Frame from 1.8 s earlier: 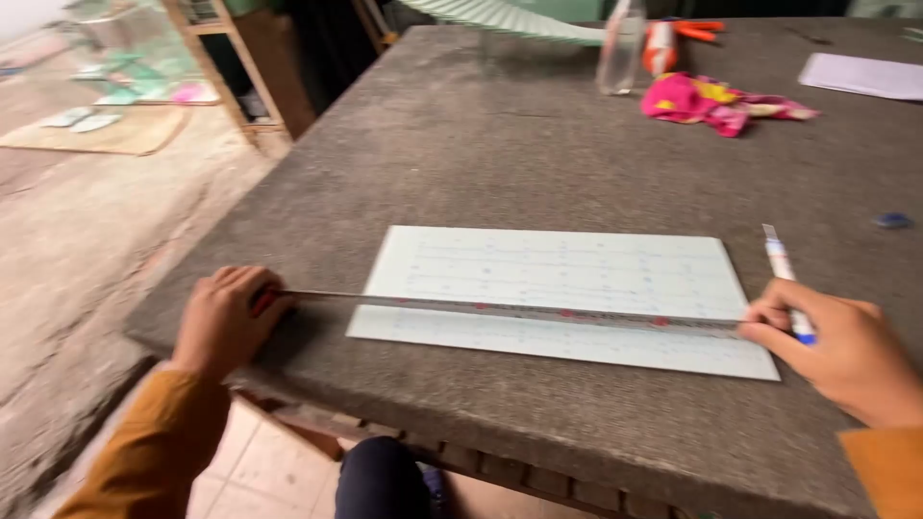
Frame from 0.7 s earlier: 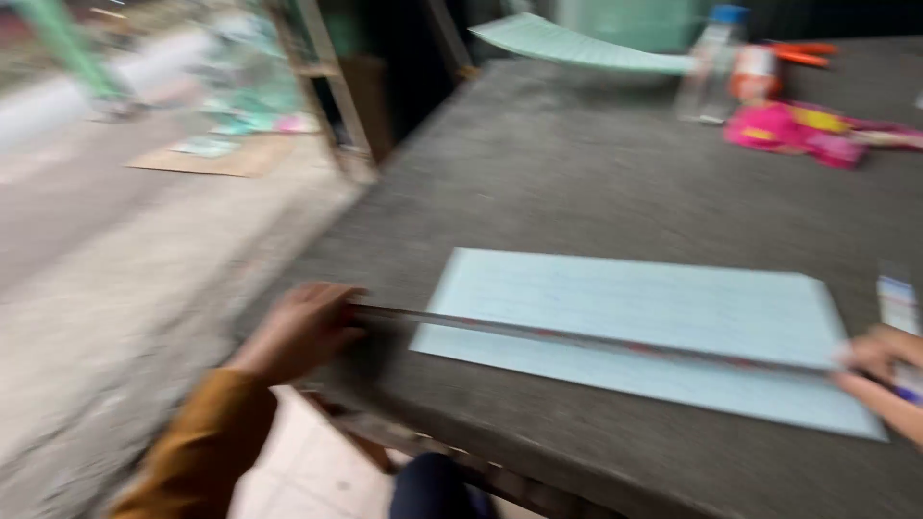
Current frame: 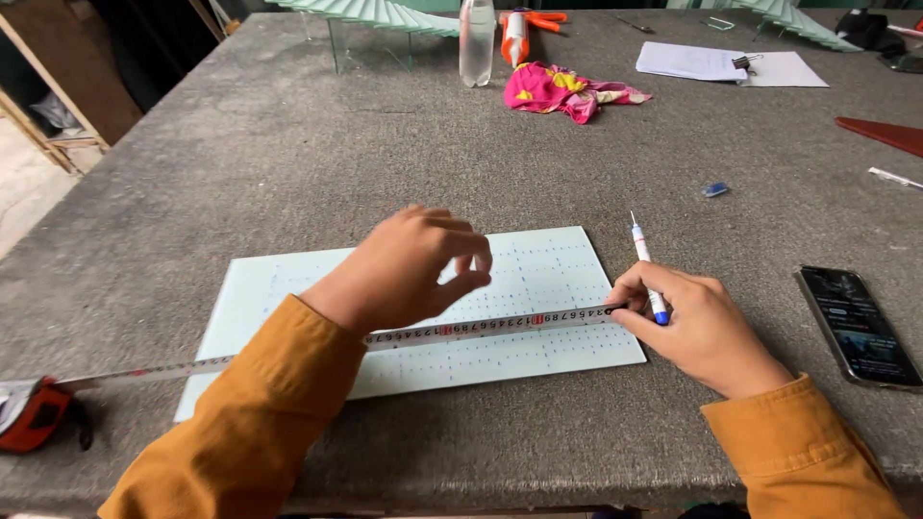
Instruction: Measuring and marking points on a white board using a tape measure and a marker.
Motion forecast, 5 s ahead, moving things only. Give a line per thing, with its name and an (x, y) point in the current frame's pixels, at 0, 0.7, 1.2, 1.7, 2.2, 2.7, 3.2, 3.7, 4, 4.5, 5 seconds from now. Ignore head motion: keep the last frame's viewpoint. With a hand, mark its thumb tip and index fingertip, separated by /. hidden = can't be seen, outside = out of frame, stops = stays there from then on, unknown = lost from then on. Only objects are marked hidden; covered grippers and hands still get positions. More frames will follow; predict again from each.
red and black tape measure with steel blade: (404, 336) (475, 328) stops
white marker with blue end: (648, 270) (647, 276) (596, 295) (592, 309) (581, 313) (579, 312) (590, 308) (589, 311) (591, 311) (597, 308) (598, 308)
left hand: (491, 275)/(482, 280) (444, 325)/(443, 337) (444, 326)/(443, 332) (452, 328)/(474, 327) (448, 322)/(469, 326) stops
right hand: (616, 316)/(620, 306) (671, 269)/(630, 254) (569, 290)/(572, 291) (564, 307)/(585, 316) (552, 312)/(575, 322) (550, 311)/(575, 322) (562, 302)/(587, 316) (560, 306)/(584, 318) (561, 306)/(585, 318) (572, 299)/(597, 314) (570, 300)/(595, 315)

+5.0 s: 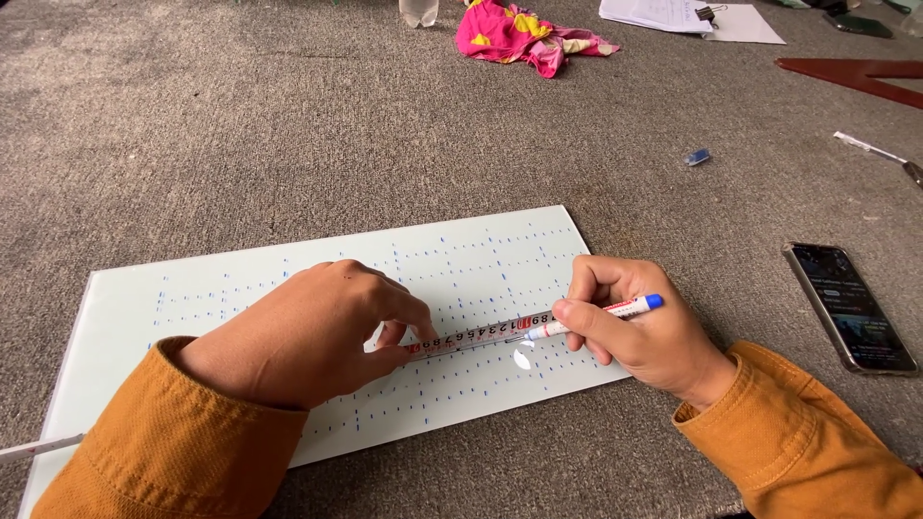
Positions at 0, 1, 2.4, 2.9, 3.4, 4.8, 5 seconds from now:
white marker with blue end: (588, 319) (594, 315) (608, 319) (612, 317) (619, 315) (629, 313) (628, 313)
right hand: (554, 309)/(585, 326) (564, 301)/(596, 319) (579, 311)/(609, 323) (582, 309)/(614, 321) (589, 303)/(621, 319) (597, 298)/(630, 315) (596, 298)/(631, 314)

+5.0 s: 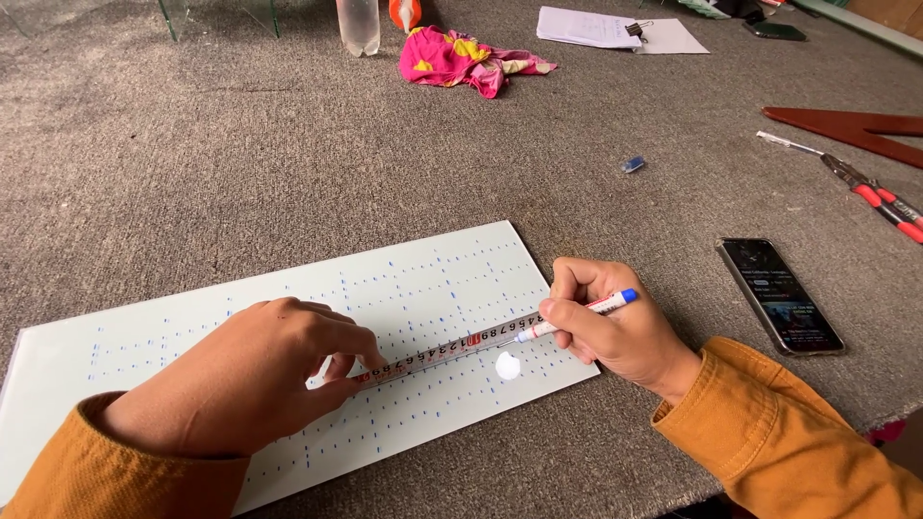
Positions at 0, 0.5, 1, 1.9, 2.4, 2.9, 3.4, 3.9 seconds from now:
white marker with blue end: (570, 319) (581, 312) (580, 312) (594, 313) (593, 317) (610, 304) stops
right hand: (540, 307)/(572, 320) (552, 301)/(580, 315) (550, 301)/(581, 316) (565, 306)/(592, 318) (563, 307)/(590, 319) (580, 289)/(611, 305) stops

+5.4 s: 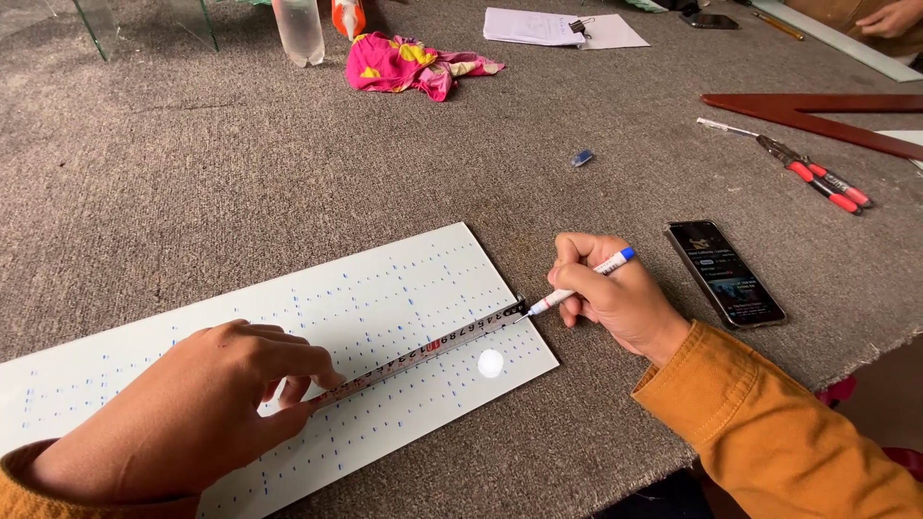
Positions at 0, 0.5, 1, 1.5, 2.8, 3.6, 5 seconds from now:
red and black tape measure with steel blade: (350, 386) (351, 385) (351, 384) (352, 383) (358, 373) (296, 404) (351, 378)
white marker with blue end: (578, 284) (577, 286) (582, 281) (583, 280) (588, 261) (592, 244) (608, 247)
left hand: (299, 405)/(333, 399) (301, 404)/(333, 399) (303, 404)/(333, 399) (302, 402)/(334, 398) (317, 392)/(330, 382) (325, 346)/(321, 354) (320, 395)/(314, 400)
right hand: (550, 279)/(577, 289) (548, 276)/(576, 287) (551, 274)/(584, 284) (557, 272)/(586, 283) (564, 245)/(596, 255) (568, 228)/(593, 237) (585, 230)/(610, 245)

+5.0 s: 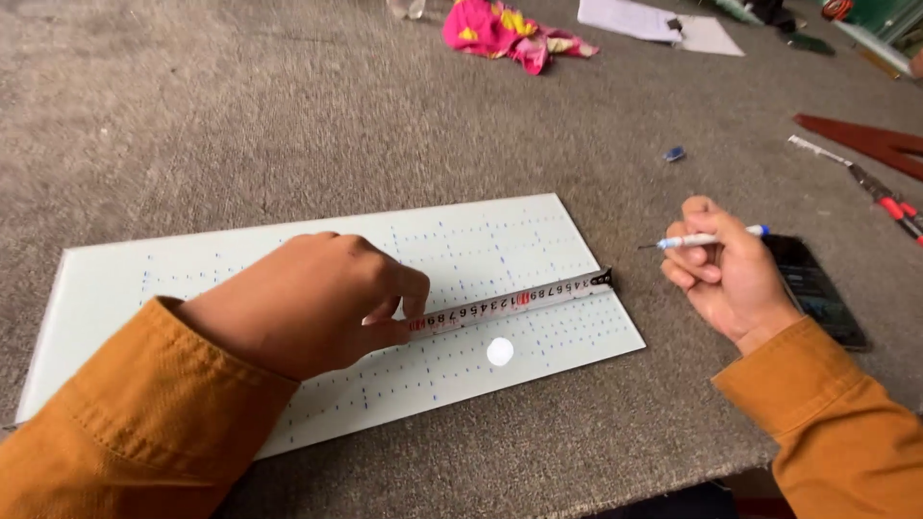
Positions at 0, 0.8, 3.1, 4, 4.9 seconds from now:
red and black tape measure with steel blade: (430, 321) (397, 330) (374, 333) stops
white marker with blue end: (707, 238) (708, 240) (675, 238) (687, 245) (684, 244)
left hand: (408, 329)/(401, 333) (371, 337)/(365, 345) (409, 287)/(362, 289) (405, 294)/(354, 303) (389, 299)/(355, 300)
right hand: (685, 217)/(710, 237) (684, 220)/(711, 241) (670, 220)/(691, 240) (665, 227)/(690, 242) (661, 225)/(686, 239)

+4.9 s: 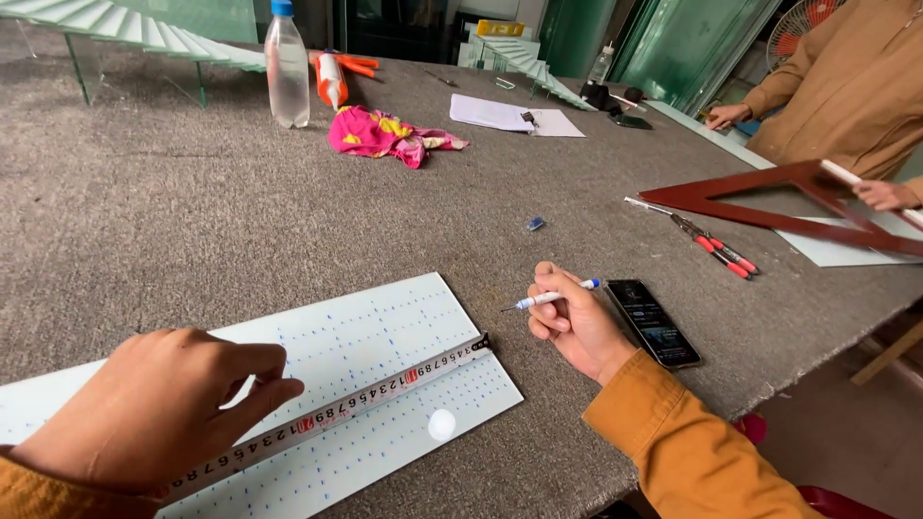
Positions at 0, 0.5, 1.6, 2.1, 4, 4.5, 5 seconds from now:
white marker with blue end: (552, 296) (552, 293) (551, 293) (550, 294) (477, 326) stops
black smartphone: (652, 321) (652, 321) (652, 321) (652, 321) (652, 321) (647, 320) (703, 294)
left hand: (293, 391)/(257, 398) (291, 389)/(254, 398) (291, 387)/(246, 400) (289, 388)/(241, 406) (236, 409)/(191, 430) (257, 414)/(205, 432) (284, 407)/(243, 421)
right hand: (532, 283)/(552, 291) (531, 280)/(550, 289) (532, 279)/(552, 286) (532, 280)/(549, 287) (528, 318)/(527, 277) (632, 315)/(691, 256) (681, 294)/(714, 239)

